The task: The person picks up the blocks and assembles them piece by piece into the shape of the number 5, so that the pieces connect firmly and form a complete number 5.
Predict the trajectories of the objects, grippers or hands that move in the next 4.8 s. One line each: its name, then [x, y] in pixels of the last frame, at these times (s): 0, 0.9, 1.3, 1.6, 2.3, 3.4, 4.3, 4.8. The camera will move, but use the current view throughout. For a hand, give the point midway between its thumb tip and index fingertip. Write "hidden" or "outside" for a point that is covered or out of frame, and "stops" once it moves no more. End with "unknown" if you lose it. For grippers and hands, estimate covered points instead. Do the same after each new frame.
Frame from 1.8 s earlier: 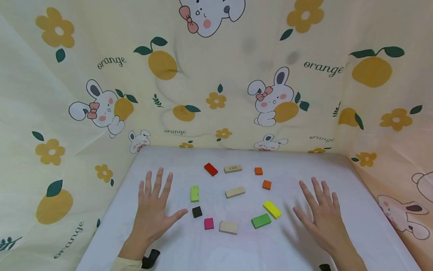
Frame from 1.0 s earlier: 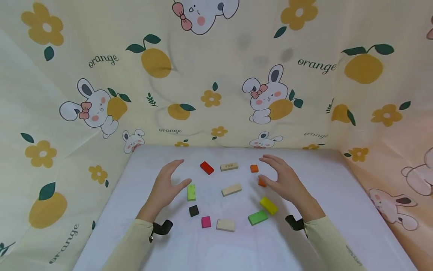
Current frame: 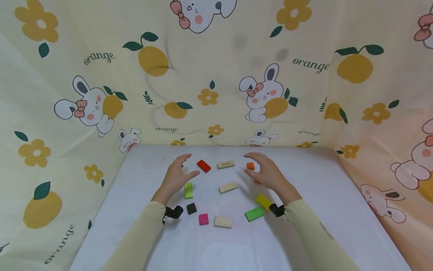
red rectangular block: [204, 166] [204, 166] [204, 166] [204, 166] [204, 166] [206, 169] [214, 169] [215, 168]
left hand: [199, 163] [203, 163] [207, 161] [208, 161] [212, 163] [213, 168] [220, 167] [221, 167]
right hand: [248, 163] [242, 162] [239, 160] [237, 159] [234, 161] [231, 165] stops

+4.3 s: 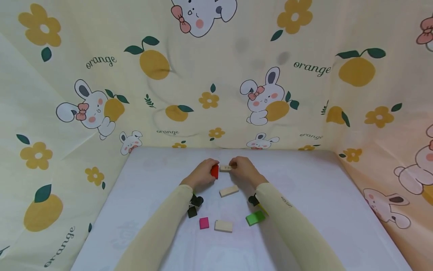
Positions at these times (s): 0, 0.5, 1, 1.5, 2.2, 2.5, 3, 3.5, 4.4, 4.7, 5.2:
left hand: [221, 170] [222, 170] [221, 170] [221, 170] [226, 171] [229, 173] stops
right hand: [234, 167] [233, 168] [232, 168] [231, 168] [245, 158] [252, 160] [256, 164] [254, 169] [254, 168] [251, 167] [247, 166]

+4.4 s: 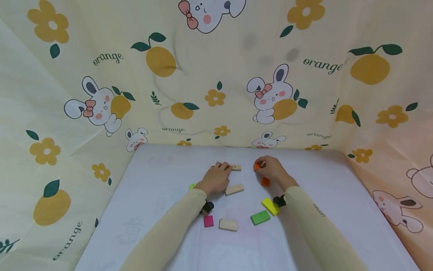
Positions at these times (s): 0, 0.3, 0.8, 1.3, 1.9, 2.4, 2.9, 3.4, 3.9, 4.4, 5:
small orange square block: [257, 166] [255, 165] [250, 165] [247, 165] [245, 167] stops
right hand: [260, 167] [257, 166] [253, 166] [249, 166] stops

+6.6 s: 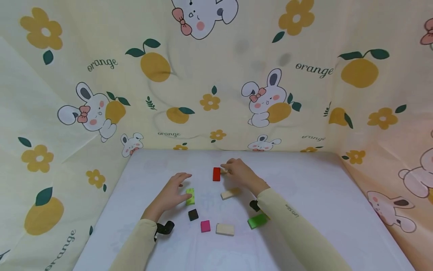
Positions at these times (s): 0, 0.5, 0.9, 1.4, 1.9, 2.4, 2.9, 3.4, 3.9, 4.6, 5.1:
lime green rectangular block: [190, 196] [190, 196] [190, 196] [190, 195] [191, 196] [193, 195] [197, 192] [205, 189] [210, 187] [216, 185] [217, 186]
left hand: [196, 184] [194, 192] [195, 193] [195, 195] [196, 196] [198, 195] [203, 191] [210, 188] [216, 185] [222, 184] [223, 185]

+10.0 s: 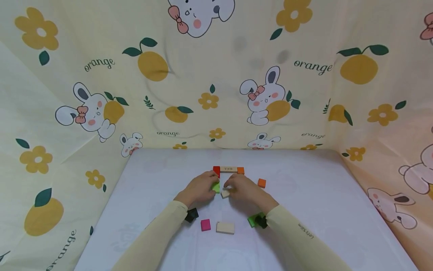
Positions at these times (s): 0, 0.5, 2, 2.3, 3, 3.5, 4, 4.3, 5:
left hand: [221, 187] [221, 187] [221, 187] [221, 187] [222, 187] [223, 184] [225, 182] [227, 181] [229, 198]
right hand: [231, 190] [231, 192] [230, 189] [229, 189] [230, 189] [231, 188] [241, 178] [255, 171] [267, 176]

